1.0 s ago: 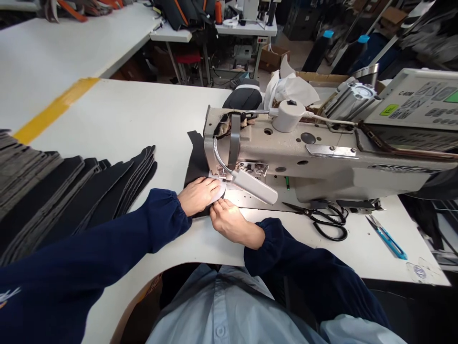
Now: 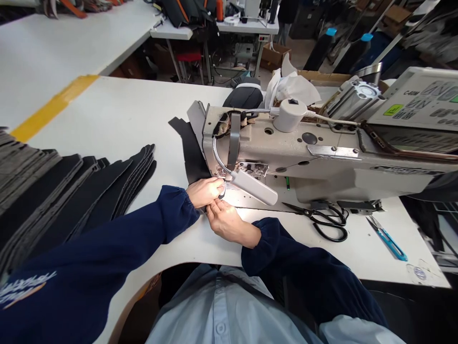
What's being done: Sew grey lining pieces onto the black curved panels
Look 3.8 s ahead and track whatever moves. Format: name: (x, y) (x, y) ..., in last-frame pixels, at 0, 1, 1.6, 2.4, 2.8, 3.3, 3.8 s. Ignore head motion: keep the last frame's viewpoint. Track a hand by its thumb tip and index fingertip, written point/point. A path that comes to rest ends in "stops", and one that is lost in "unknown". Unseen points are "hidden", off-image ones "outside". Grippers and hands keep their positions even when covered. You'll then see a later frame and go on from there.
black panel with grey lining attached: (195, 148) (187, 147) (182, 145) hidden hidden hidden hidden
wide grey and black fabric piece: hidden hidden hidden outside outside outside (168, 227)
black curved fabric strip: (129, 182) (129, 182) (129, 182) (129, 182) (95, 231) (95, 235) (167, 268)
left hand: (220, 193)/(218, 193) (215, 183)/(216, 184) (205, 153)/(213, 145) unknown
right hand: (210, 213)/(206, 205) (207, 207)/(209, 191) (211, 207)/(210, 193) (138, 225)/(123, 224) (116, 214)/(110, 214) (113, 219)/(111, 220) (186, 243)/(170, 239)

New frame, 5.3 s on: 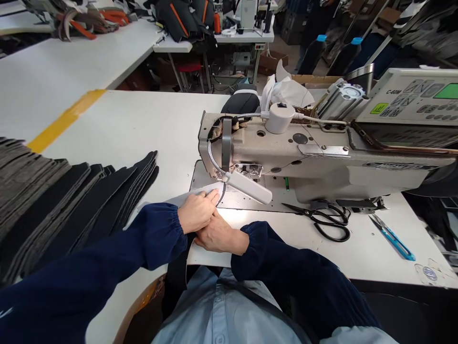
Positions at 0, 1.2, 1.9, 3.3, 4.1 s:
wide grey and black fabric piece: (188, 199) (184, 198) (186, 197) (197, 186) (204, 181)
black curved fabric strip: (179, 263) (178, 261) (195, 254) (215, 220) (219, 216)
left hand: (206, 211)/(219, 197) (196, 212)/(215, 201) (204, 210)/(219, 195) (192, 207)/(206, 201) (204, 215)/(220, 207)
right hand: (192, 239)/(194, 229) (192, 239)/(188, 222) (201, 246)/(198, 231) (211, 244)/(212, 219) (217, 241)/(212, 234)

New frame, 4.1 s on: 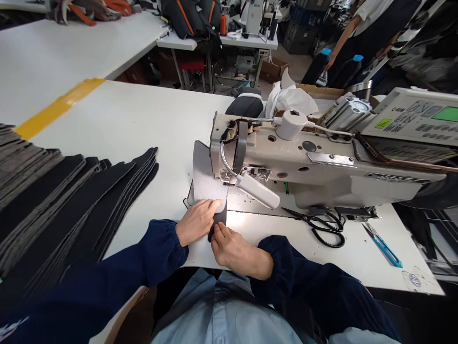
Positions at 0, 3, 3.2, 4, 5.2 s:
wide grey and black fabric piece: (205, 182) (168, 241) (153, 253) (160, 243) (186, 213)
black curved fabric strip: (219, 218) (186, 233) (179, 233) (189, 214) (217, 204)
narrow curved grey lining piece: hidden hidden hidden (31, 215) (192, 256)
right hand: (217, 243)/(211, 236) (198, 240)/(189, 222) (195, 256)/(174, 243) (196, 242)/(177, 238) (206, 257)/(203, 257)

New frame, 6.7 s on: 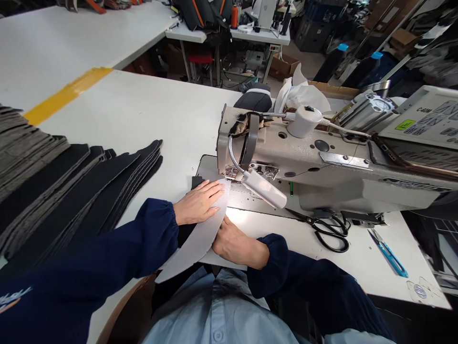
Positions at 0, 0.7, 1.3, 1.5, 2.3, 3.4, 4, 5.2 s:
wide grey and black fabric piece: (190, 212) (193, 199) (200, 177) (201, 170) (202, 161) (196, 154) (191, 146) (202, 189)
black curved fabric strip: hidden (181, 281) (206, 227) (206, 217) (208, 208) (208, 197) (216, 187) (215, 192)
narrow curved grey lining piece: (200, 233) (201, 235) (211, 206) (213, 200) (220, 186) (204, 133) (201, 132) (171, 163)
left hand: (217, 207)/(224, 193) (204, 231)/(215, 225) (208, 200)/(220, 200) (213, 193)/(222, 192) (216, 193)/(221, 192) (221, 195)/(223, 194) (219, 183)/(221, 182) (203, 163)/(206, 165)
right hand: (213, 238)/(210, 239) (206, 260)/(200, 257) (217, 229)/(215, 231) (220, 218)/(217, 223) (218, 212)/(216, 213) (214, 210)/(211, 207) (215, 200)/(212, 192) (194, 233)/(182, 231)

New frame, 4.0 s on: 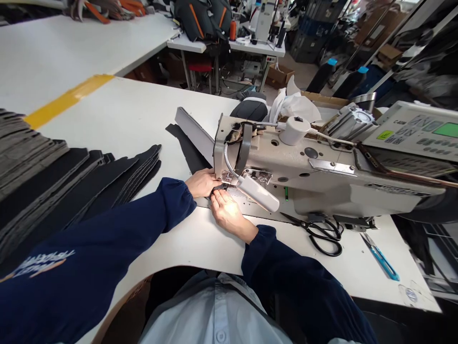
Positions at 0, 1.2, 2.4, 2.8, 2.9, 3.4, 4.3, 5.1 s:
wide grey and black fabric piece: (189, 151) (200, 194) hidden hidden hidden hidden hidden hidden
narrow curved grey lining piece: (199, 138) (169, 168) hidden hidden hidden hidden hidden hidden
wide grey and black fabric piece: hidden outside outside outside (39, 192) (166, 204) (180, 197) (186, 193)
black curved fabric strip: (118, 186) (118, 186) (141, 204) (185, 249) (184, 246) (172, 253) (163, 263) (176, 261)
left hand: (216, 187)/(218, 187) (201, 168)/(203, 170) outside outside outside/(43, 135) (181, 222)/(203, 205) (207, 205)/(217, 199) (203, 208)/(217, 199)
right hand: (212, 204)/(209, 196) (191, 238)/(179, 236) (89, 202)/(76, 210) (169, 237)/(160, 239) (179, 241)/(172, 239) (184, 236)/(184, 223) (188, 231)/(181, 219) (194, 238)/(189, 222)

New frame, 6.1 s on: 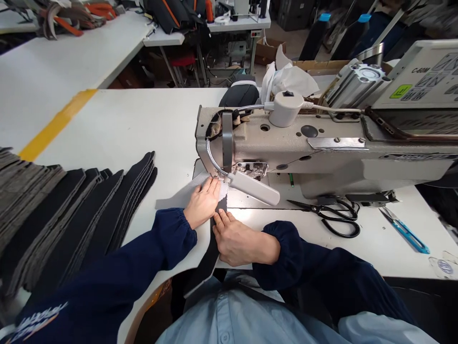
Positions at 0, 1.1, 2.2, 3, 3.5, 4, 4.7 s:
wide grey and black fabric piece: (192, 194) (205, 187) (204, 170) (199, 148) (203, 144) (184, 169) (164, 241)
black curved fabric strip: (212, 247) (219, 218) (226, 206) (222, 186) (218, 183) (208, 190) (196, 216)
left hand: (213, 198)/(219, 187) (201, 216)/(210, 215) (216, 204)/(225, 209) (217, 182)/(218, 189) (208, 176)/(217, 167) (200, 183)/(204, 183) (55, 212)/(53, 213)
right hand: (216, 249)/(213, 223) (220, 245)/(213, 233) (211, 235)/(210, 219) (206, 216)/(209, 198) (211, 214)/(209, 200) (216, 209)/(212, 198) (207, 238)/(196, 246)

